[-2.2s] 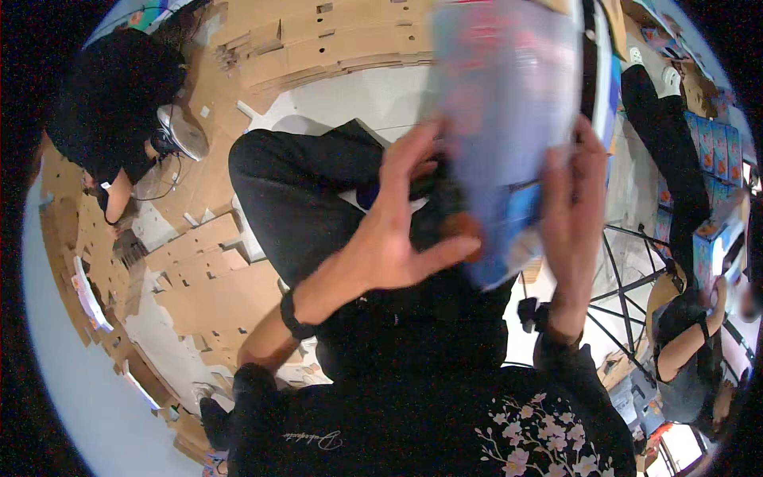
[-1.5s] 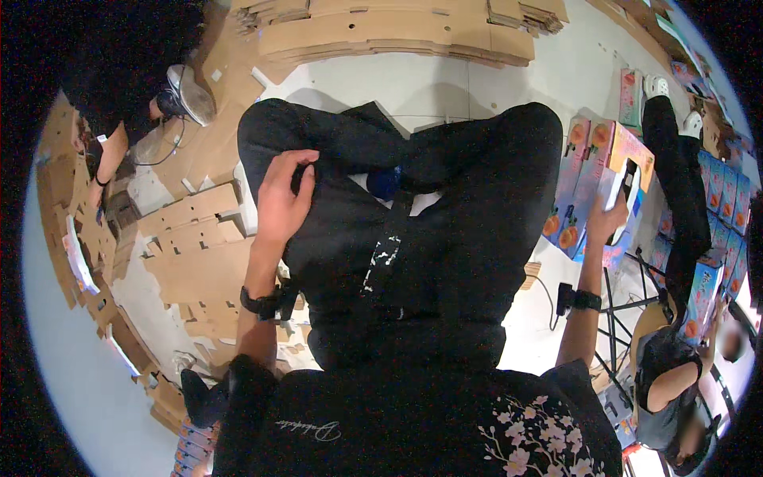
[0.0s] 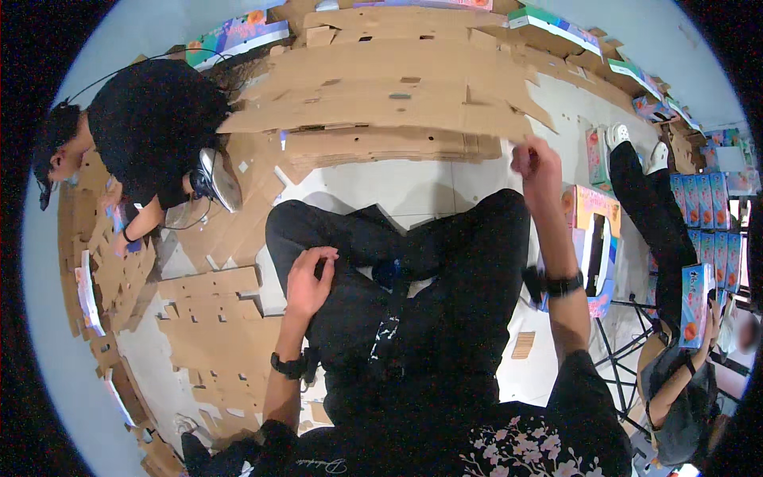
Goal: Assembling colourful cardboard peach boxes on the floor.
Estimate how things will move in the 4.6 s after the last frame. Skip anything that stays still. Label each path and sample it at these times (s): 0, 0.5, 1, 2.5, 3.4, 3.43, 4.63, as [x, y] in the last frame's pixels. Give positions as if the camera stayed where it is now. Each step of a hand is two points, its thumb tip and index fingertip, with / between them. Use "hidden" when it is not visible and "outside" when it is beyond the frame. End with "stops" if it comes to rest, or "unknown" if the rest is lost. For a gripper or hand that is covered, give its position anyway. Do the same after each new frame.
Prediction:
colourful cardboard peach box: [387, 86] [382, 195] [393, 201] [394, 256] [388, 255] [388, 255] [410, 262]
left hand: [330, 261]/[333, 252] [459, 297]/[475, 254] [430, 278]/[425, 230] [339, 314]/[329, 283] [302, 363]/[276, 335] [296, 358]/[267, 329] [329, 359]/[377, 317]
right hand: [529, 142]/[515, 155] [349, 360]/[341, 376] [392, 364]/[375, 370] [556, 290]/[556, 261] [507, 282]/[526, 242] [507, 281]/[528, 240] [502, 347]/[473, 314]

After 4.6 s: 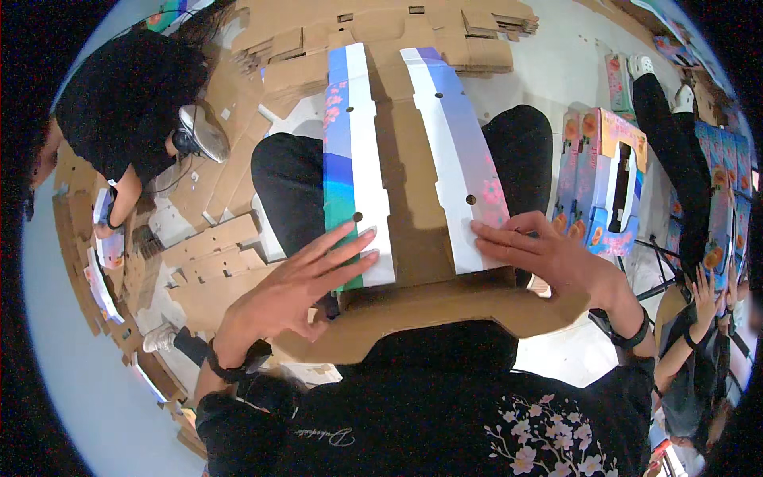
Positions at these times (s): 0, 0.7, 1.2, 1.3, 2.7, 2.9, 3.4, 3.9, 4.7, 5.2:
colourful cardboard peach box: [411, 191] [409, 176] [405, 167] [406, 165] [364, 129] [384, 70] [433, 85] [411, 183] [411, 184] [406, 167]
left hand: [326, 313]/[375, 260] [326, 205]/[328, 185] [328, 203]/[324, 180] [332, 205]/[327, 180] [210, 189]/[190, 110] [104, 129]/[137, 78] [243, 91]/[292, 45] [345, 213]/[367, 196] [349, 267]/[320, 224] [362, 223]/[337, 170]
right hand: [523, 291]/[489, 253] [502, 188]/[498, 171] [487, 173]/[486, 152] [479, 176]/[479, 157] [570, 238]/[593, 145] [621, 188]/[714, 128] [549, 153]/[590, 85] [488, 226]/[481, 187] [501, 257]/[522, 200] [469, 208]/[478, 170]

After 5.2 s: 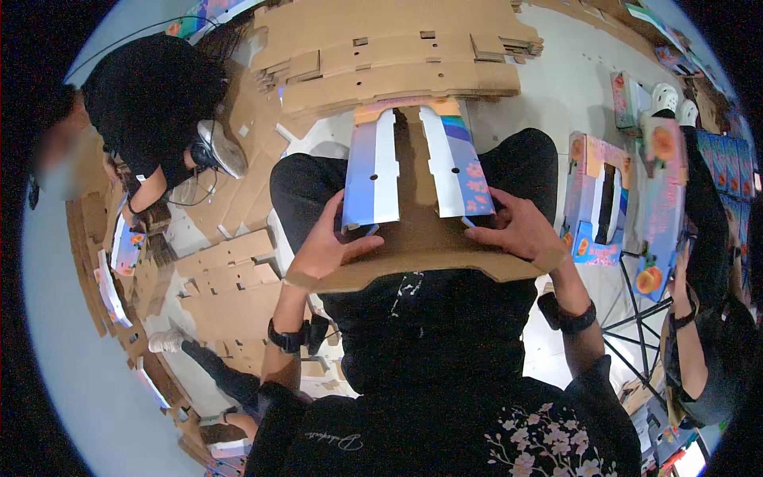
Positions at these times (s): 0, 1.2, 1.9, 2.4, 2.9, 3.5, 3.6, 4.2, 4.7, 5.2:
colourful cardboard peach box: [417, 191] [416, 182] [412, 181] [412, 179] [408, 160] [651, 180] [641, 177] [637, 192] stops
colourful cardboard peach box: [396, 36] [396, 36] [396, 36] [396, 36] [396, 36] [396, 36] [396, 36] [396, 36] [385, 23] [386, 13]
left hand: [375, 243]/[352, 192] [347, 163]/[348, 159] [343, 167]/[350, 153] [349, 169]/[356, 163] [351, 193]/[343, 168] [445, 215]/[452, 192] [386, 202]/[390, 184] [320, 196]/[323, 187] stops
right hand: [476, 230]/[485, 193] [485, 155]/[489, 144] [478, 156]/[480, 153] [471, 162]/[473, 150] [511, 172]/[525, 135] [628, 186]/[623, 178] [633, 199]/[632, 194] [570, 126]/[585, 116] [495, 76]/[518, 69] [495, 72]/[507, 56]

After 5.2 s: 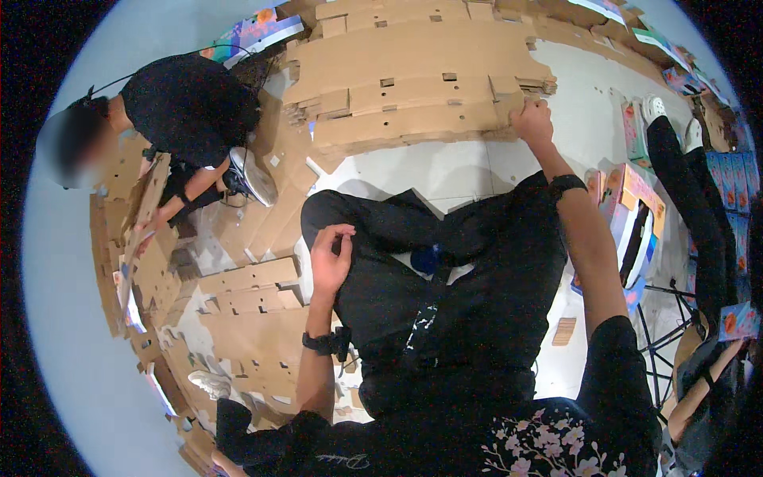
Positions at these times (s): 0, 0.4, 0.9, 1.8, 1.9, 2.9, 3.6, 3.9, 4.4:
colourful cardboard peach box: [415, 69] [414, 64] [388, 115] [436, 120] [440, 114] [508, 190] [467, 219] [441, 215] [428, 230]
left hand: [346, 237]/[350, 229] [346, 237]/[350, 230] [360, 245]/[365, 239] [445, 215]/[431, 160] [450, 210]/[433, 155] [425, 247]/[456, 237] [328, 237]/[311, 217] [377, 302]/[365, 280] [386, 299]/[377, 273]
right hand: [512, 114]/[522, 98] [518, 96]/[522, 90] [565, 177]/[543, 165] [519, 199]/[521, 190] [526, 194]/[528, 184] [544, 202]/[546, 190] [546, 249]/[551, 228] [543, 217]/[547, 201] [526, 286]/[529, 263]

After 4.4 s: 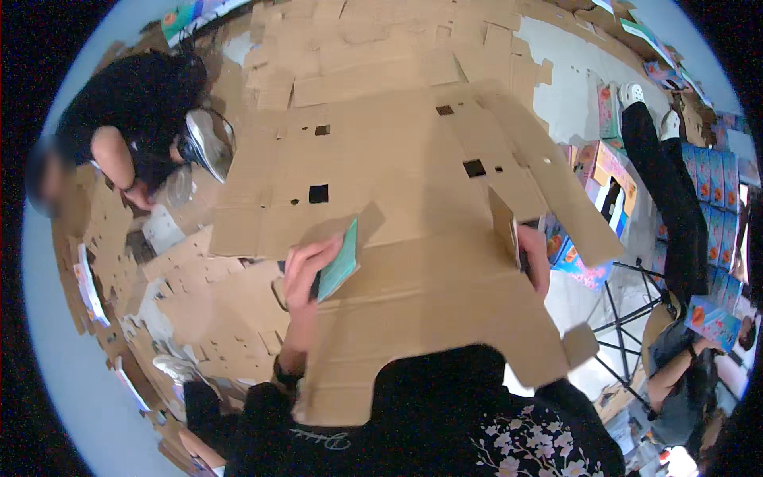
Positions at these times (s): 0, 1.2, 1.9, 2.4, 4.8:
colourful cardboard peach box: [393, 197] [384, 200] [374, 174] [385, 190] [405, 192]
left hand: [347, 275]/[335, 246] [350, 300]/[331, 266] [274, 285]/[252, 275] [286, 267]/[263, 237] [341, 234]/[321, 198]
right hand: [497, 259]/[501, 235] [546, 241]/[541, 219] [488, 242]/[515, 197] [495, 259]/[495, 213] [477, 212]/[480, 188]

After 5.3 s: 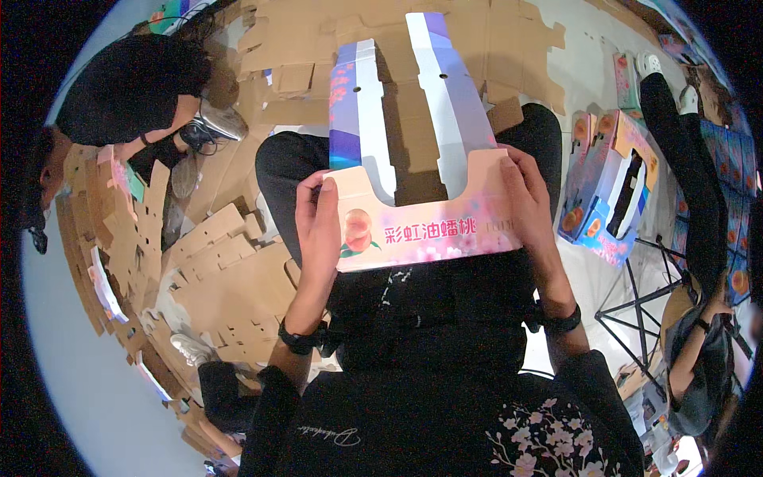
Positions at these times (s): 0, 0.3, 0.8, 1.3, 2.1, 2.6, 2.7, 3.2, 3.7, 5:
colourful cardboard peach box: [417, 161] [417, 160] [416, 157] [417, 153] [361, 148] [360, 95] [332, 78] [416, 127] [419, 179] [406, 142]
left hand: [327, 182]/[332, 175] [326, 183]/[330, 178] [329, 177]/[339, 169] [334, 174]/[331, 157] [230, 172]/[179, 145] [156, 74]/[173, 55] [135, 66]/[184, 22] [267, 127]/[302, 92] [349, 277]/[356, 263] [376, 210]/[351, 183]
right hand: [504, 164]/[498, 153] [503, 166]/[498, 153] [501, 166]/[496, 150] [480, 164]/[469, 158] [560, 285]/[597, 189] [636, 142]/[694, 77] [522, 200]/[604, 76] [523, 142]/[540, 88] [524, 253]/[551, 204] [467, 201]/[496, 190]

